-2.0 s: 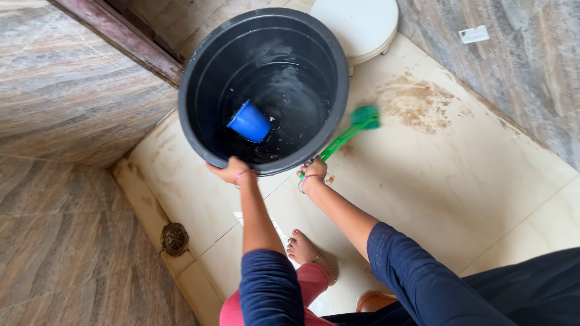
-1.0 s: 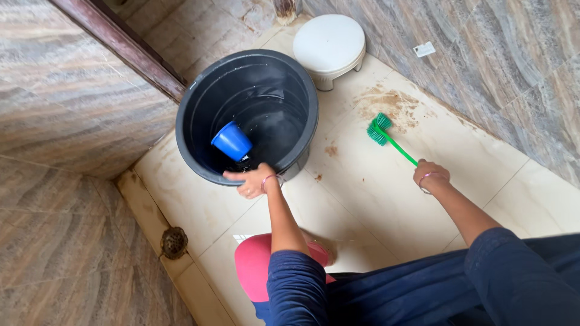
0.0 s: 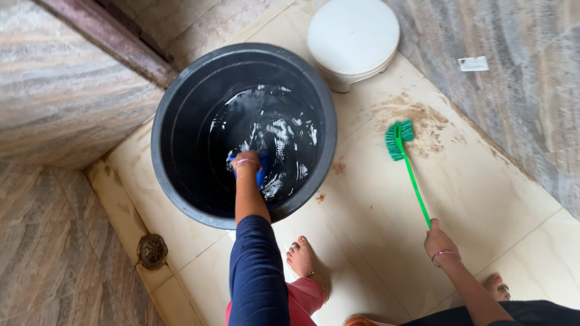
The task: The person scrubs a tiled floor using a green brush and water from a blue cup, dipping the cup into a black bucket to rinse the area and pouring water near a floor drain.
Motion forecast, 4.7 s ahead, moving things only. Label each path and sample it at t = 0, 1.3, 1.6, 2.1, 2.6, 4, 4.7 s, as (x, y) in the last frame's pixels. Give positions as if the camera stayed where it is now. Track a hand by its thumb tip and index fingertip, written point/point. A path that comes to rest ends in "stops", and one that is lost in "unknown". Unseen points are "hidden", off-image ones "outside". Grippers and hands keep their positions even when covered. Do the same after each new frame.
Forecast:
blue plastic cup: (255, 168) (459, 256) (511, 186) (409, 220) (474, 251) (399, 177) (405, 180)
green long-handled brush: (412, 177) (449, 215) (436, 220) (448, 209) (455, 205) (384, 154) (363, 166)
left hand: (259, 168)/(254, 159) (399, 172)/(397, 155) (431, 114)/(426, 99) (354, 137)/(348, 128) (397, 177)/(393, 167) (360, 170)/(360, 169) (354, 169)/(354, 167)
right hand: (427, 230)/(432, 224) (483, 233)/(476, 229) (468, 245)/(460, 239) (489, 237)/(476, 226) (491, 236)/(477, 222) (387, 202)/(392, 186) (389, 215)/(387, 192)

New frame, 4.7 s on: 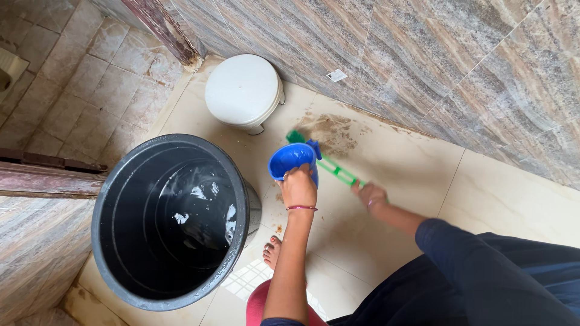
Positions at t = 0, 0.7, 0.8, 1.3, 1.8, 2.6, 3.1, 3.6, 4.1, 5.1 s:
blue plastic cup: (294, 162) (311, 158) (314, 159) (312, 158) (308, 159) (325, 146) (325, 153) (299, 161) (288, 157) (283, 161)
green long-handled brush: (330, 166) (456, 147) (455, 141) (348, 117) (434, 139) (479, 144) (342, 112) (357, 137) (316, 192) (351, 164)
left hand: (308, 171)/(308, 170) (324, 172)/(323, 172) (325, 173)/(324, 174) (324, 174)/(324, 175) (319, 175)/(319, 175) (335, 163)/(335, 164) (333, 171)/(333, 171) (311, 174)/(310, 171) (300, 164)/(298, 158) (297, 171)/(294, 166)
right hand: (371, 196)/(359, 178) (504, 177)/(482, 157) (507, 169)/(481, 148) (388, 141)/(369, 121) (475, 173)/(459, 147) (536, 177)/(506, 150) (386, 156)/(378, 135) (382, 185)/(375, 163) (348, 218)/(337, 200) (369, 208)/(369, 191)

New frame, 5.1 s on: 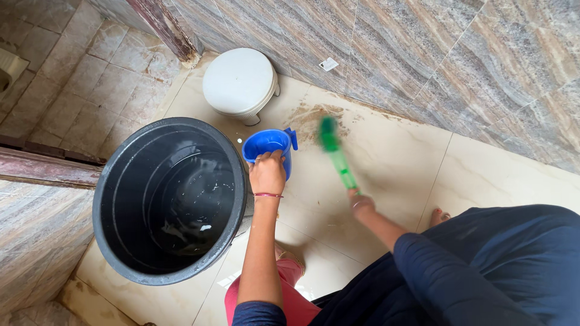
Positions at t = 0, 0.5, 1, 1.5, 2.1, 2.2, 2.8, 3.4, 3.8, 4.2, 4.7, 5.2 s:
blue plastic cup: (269, 149) (263, 148) (257, 146) (262, 146) (260, 153) (263, 152) (269, 148) (275, 148) stops
green long-handled brush: (338, 158) (338, 150) (295, 189) (305, 183) (342, 154) (322, 174) (354, 138) (350, 140) (366, 148) (340, 167) (343, 162) (328, 173)
left hand: (282, 158)/(280, 154) (276, 158)/(273, 152) (270, 156)/(267, 150) (275, 156)/(272, 150) (274, 162)/(271, 155) (275, 160)/(272, 153) (283, 157)/(280, 152) (286, 157)/(283, 151) stops
right hand: (355, 201)/(356, 185) (360, 195)/(359, 172) (320, 208)/(308, 191) (334, 213)/(325, 194) (366, 196)/(364, 179) (353, 213)/(347, 196) (370, 179)/(370, 164) (369, 186)/(367, 166) (391, 195)/(382, 173) (383, 207)/(370, 186) (383, 201)/(375, 183) (369, 209)/(358, 188)

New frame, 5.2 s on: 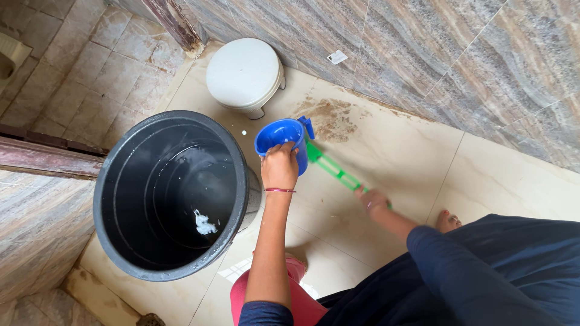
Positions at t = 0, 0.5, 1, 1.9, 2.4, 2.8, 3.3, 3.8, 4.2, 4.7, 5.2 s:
blue plastic cup: (283, 141) (281, 142) (283, 145) (295, 141) (305, 149) (302, 151) (297, 144) (293, 152) (291, 156) (293, 194) (285, 222)
green long-handled brush: (333, 168) (317, 182) (325, 150) (411, 117) (398, 119) (382, 108) (317, 135) (355, 121) (343, 147) (377, 158) (376, 159)
left hand: (295, 151)/(292, 145) (292, 152)/(289, 146) (295, 153)/(293, 148) (308, 148)/(306, 144) (318, 162)/(317, 160) (315, 164)/(312, 162) (312, 159)/(310, 157) (306, 160)/(303, 156) (303, 162)/(300, 161) (305, 201)/(302, 198) (296, 218)/(297, 211)
right hand: (373, 205)/(363, 184) (354, 211)/(343, 191) (350, 185)/(346, 167) (451, 135)/(445, 119) (437, 148)/(428, 135) (424, 119)/(409, 107) (360, 178)/(349, 159) (371, 163)/(373, 148) (377, 184)/(374, 164) (406, 203)/(405, 193) (406, 205)/(404, 190)

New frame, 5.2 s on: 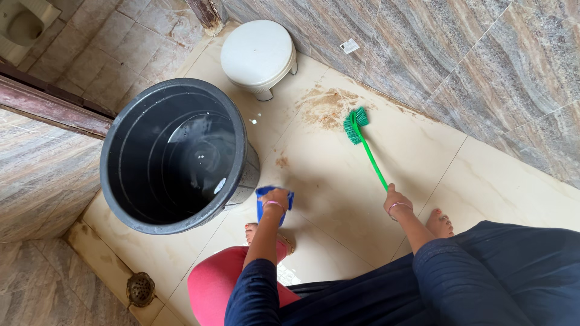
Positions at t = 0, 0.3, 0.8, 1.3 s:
blue plastic cup: (273, 203) (290, 176) (314, 193) (329, 202)
left hand: (284, 200)/(286, 194) (293, 188)/(299, 183) (321, 198)/(323, 194) (338, 200)/(341, 194)

